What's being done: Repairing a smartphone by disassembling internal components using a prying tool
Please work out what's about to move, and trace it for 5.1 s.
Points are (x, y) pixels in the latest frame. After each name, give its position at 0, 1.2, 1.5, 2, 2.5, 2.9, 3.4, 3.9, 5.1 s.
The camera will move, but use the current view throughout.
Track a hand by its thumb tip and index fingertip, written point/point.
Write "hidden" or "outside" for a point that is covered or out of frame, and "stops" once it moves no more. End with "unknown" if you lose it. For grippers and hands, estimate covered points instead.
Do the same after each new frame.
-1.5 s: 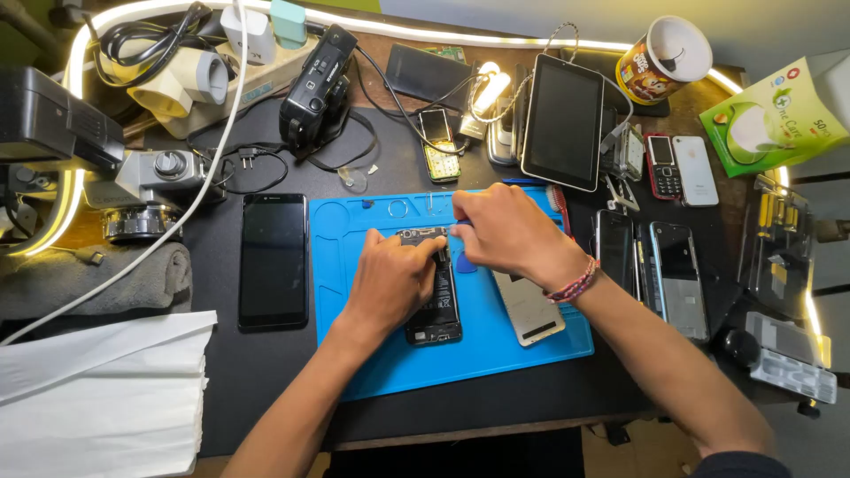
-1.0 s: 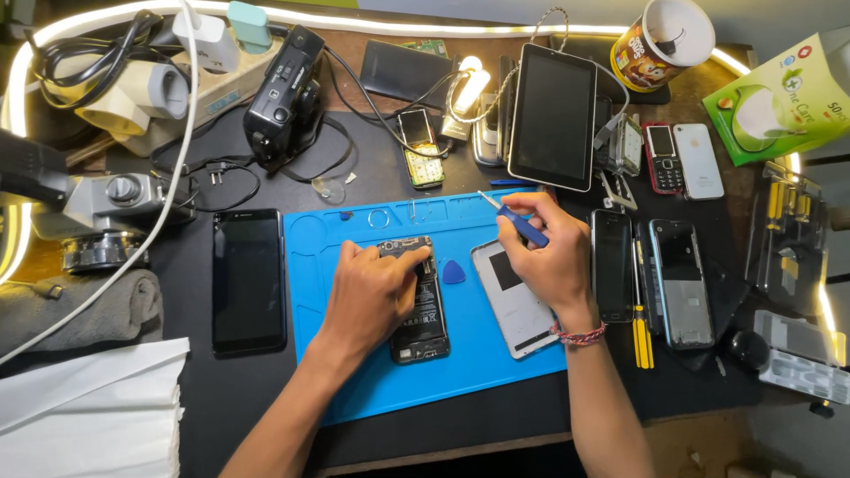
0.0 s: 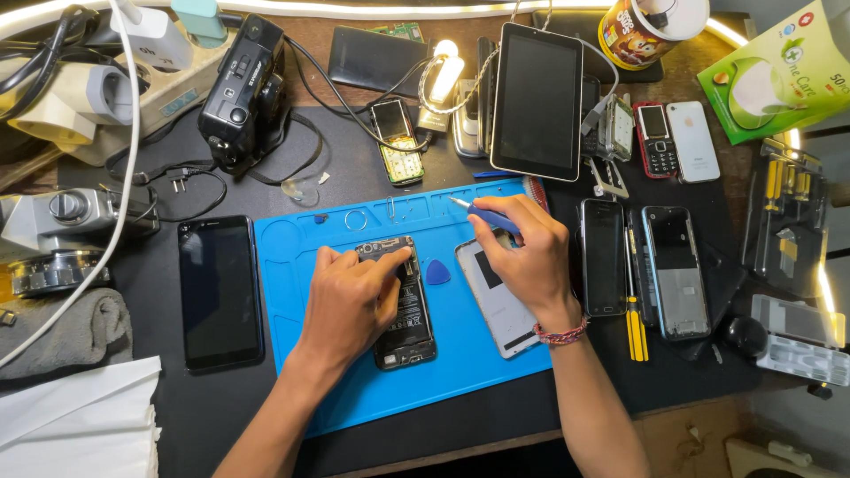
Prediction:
blue-handled screwdriver: (487, 216) (509, 211) (511, 206) (507, 206) (495, 224) (457, 251) (441, 255) stops
left hand: (384, 272)/(409, 259) (453, 207)/(456, 202) (446, 207)/(450, 194) (443, 205)/(448, 200) (441, 216)/(443, 212) (406, 261)/(402, 245) (393, 257)/(392, 254) (399, 258)/(395, 260) (393, 260)/(392, 263)
right hand: (472, 214)/(474, 207) (497, 212)/(493, 205) (505, 204)/(499, 198) (497, 205)/(493, 198) (479, 222)/(480, 215) (441, 253)/(441, 244) (429, 257)/(427, 249) stops

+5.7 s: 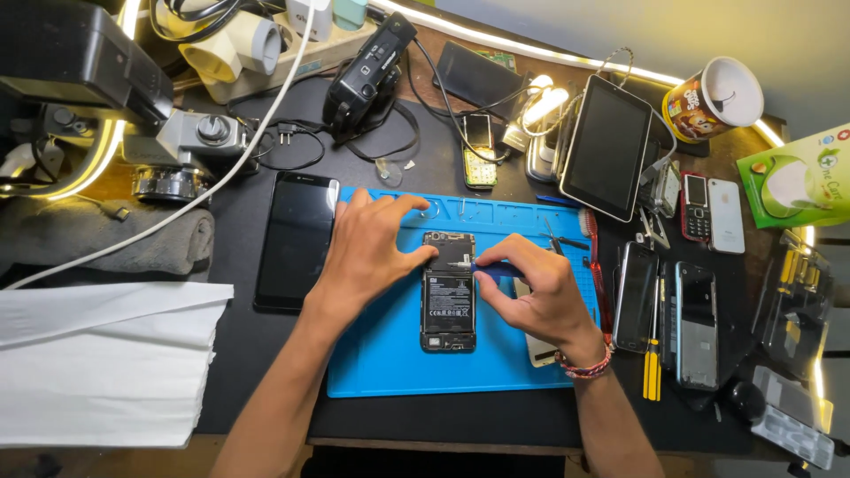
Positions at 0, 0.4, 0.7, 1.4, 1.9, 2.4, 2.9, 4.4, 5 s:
blue-handled screwdriver: (489, 268) (458, 265) (450, 266) (443, 265) hidden hidden hidden hidden hidden
left hand: (426, 251)/(424, 208) (415, 237)/(407, 197) (418, 242)/(400, 199) (420, 241)/(400, 201) (424, 235)/(403, 205) (426, 237)/(404, 206) (388, 221)/(382, 191) (432, 248)/(396, 189) (429, 247)/(397, 192)
right hand: (477, 267)/(476, 265) (454, 265)/(454, 265) (446, 265)/(445, 265) (438, 269)/(440, 263) (435, 254)/(436, 264) (453, 251)/(436, 258) (451, 256)/(438, 256) (438, 262)/(434, 256) (426, 269)/(428, 263)

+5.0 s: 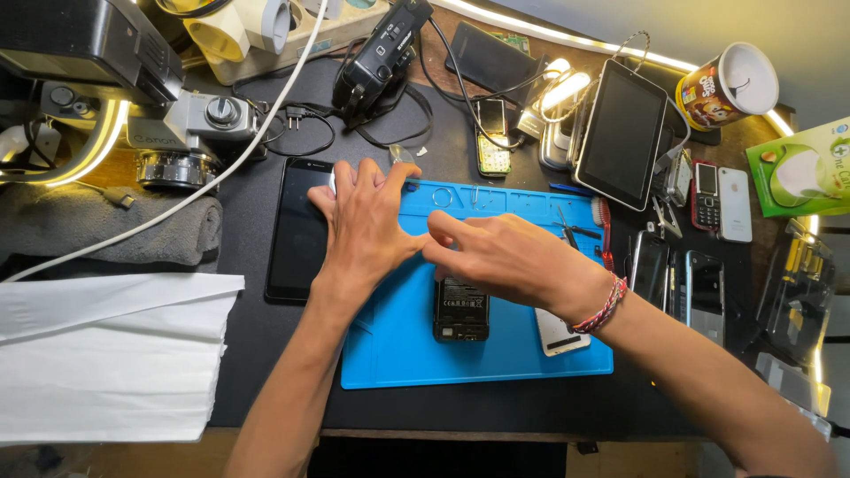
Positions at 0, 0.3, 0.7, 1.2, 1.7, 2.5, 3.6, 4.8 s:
left hand: (443, 237)/(411, 179) (442, 229)/(414, 178) (443, 229)/(412, 182) (440, 228)/(415, 182) (437, 231)/(414, 183) (430, 228)/(413, 185) (426, 223)/(415, 185) (435, 225)/(412, 188)
right hand: (444, 259)/(446, 253) (468, 265)/(445, 263) (436, 255)/(455, 253) (442, 249)/(464, 239) (441, 255)/(463, 239) (466, 250)/(458, 249) (467, 259)/(441, 265) (476, 252)/(451, 250)

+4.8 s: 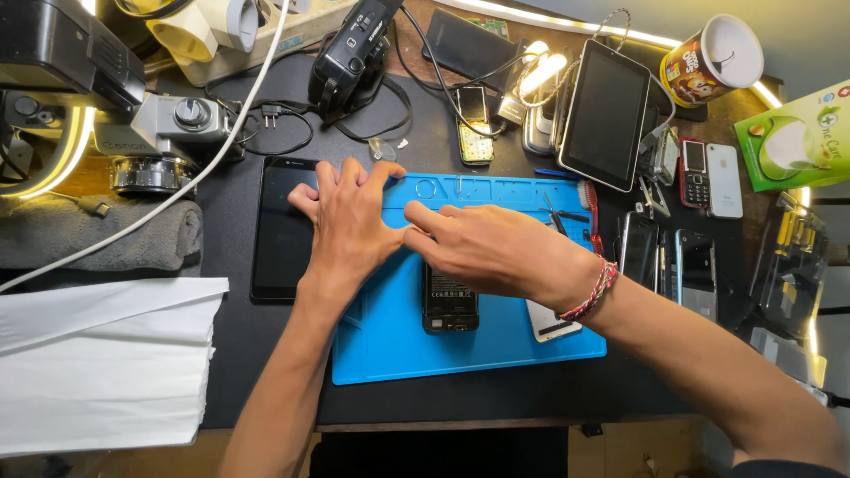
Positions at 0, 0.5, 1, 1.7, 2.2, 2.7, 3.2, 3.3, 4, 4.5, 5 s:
right hand: (457, 240)/(432, 240) (450, 237)/(425, 236) (459, 241)/(430, 236) (465, 231)/(450, 233) (435, 228)/(456, 225) (445, 235)/(440, 236) (449, 232)/(438, 246) (450, 239)/(440, 250) (438, 244)/(441, 253) (455, 236)/(438, 241) (447, 244)/(439, 242)

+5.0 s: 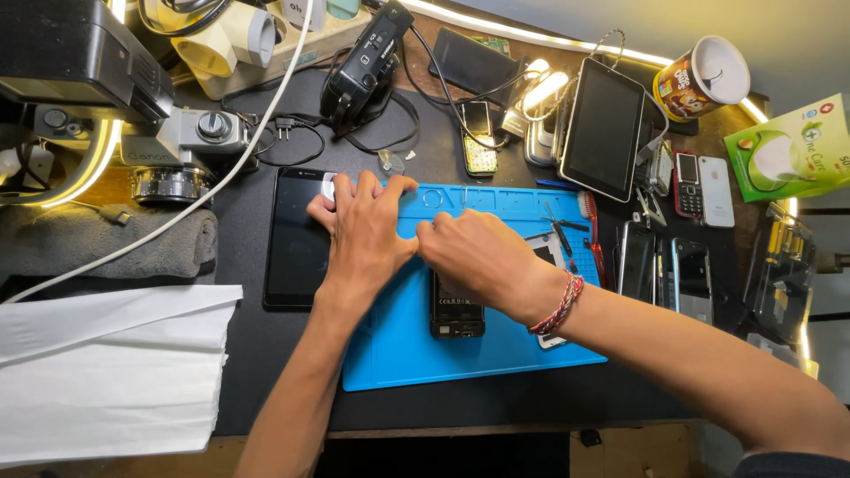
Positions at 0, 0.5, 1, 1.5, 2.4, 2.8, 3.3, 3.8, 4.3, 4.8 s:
left hand: (419, 225)/(406, 193) (430, 225)/(404, 194) (425, 225)/(407, 195) (423, 227)/(409, 195) (420, 233)/(413, 197) (425, 226)/(414, 195) (418, 228)/(412, 198) (415, 228)/(416, 197) (399, 231)/(413, 199) (418, 229)/(414, 199)
right hand: (453, 253)/(446, 251) (456, 251)/(443, 252) (456, 244)/(452, 251) (469, 248)/(459, 256) (444, 255)/(449, 259) (447, 252)/(452, 244) (452, 249)/(452, 259) (463, 251)/(458, 252) (443, 250)/(443, 259) (463, 241)/(467, 259)

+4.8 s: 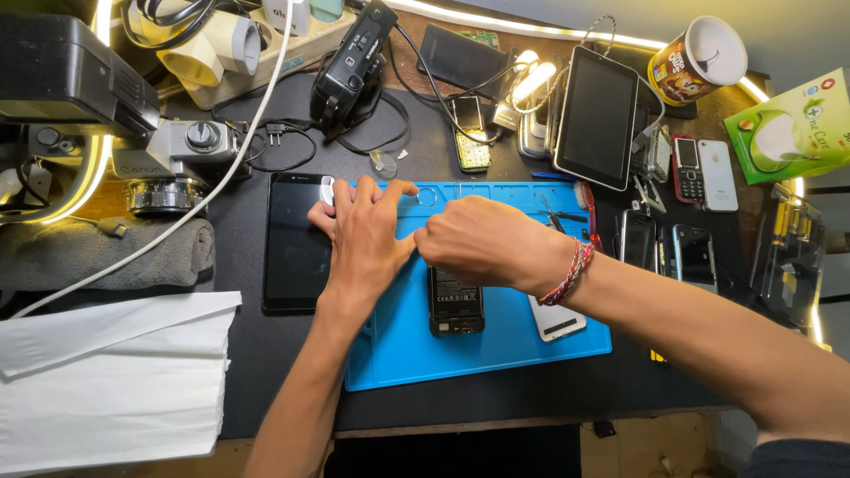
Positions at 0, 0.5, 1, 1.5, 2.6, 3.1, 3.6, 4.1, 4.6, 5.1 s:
left hand: (413, 227)/(407, 196) (417, 230)/(406, 196) (407, 228)/(406, 195) (417, 225)/(410, 195) (406, 223)/(408, 196) (407, 224)/(406, 197) (408, 226)/(406, 196) (415, 227)/(407, 197) (422, 227)/(410, 196) (450, 244)/(432, 197)
right hand: (458, 237)/(462, 255) (472, 237)/(443, 240) (448, 238)/(447, 250) (461, 259)/(462, 257) (457, 241)/(453, 247) (469, 251)/(440, 244) (447, 243)/(441, 253) (453, 247)/(450, 253) (439, 239)/(442, 236) (562, 206)/(566, 202)

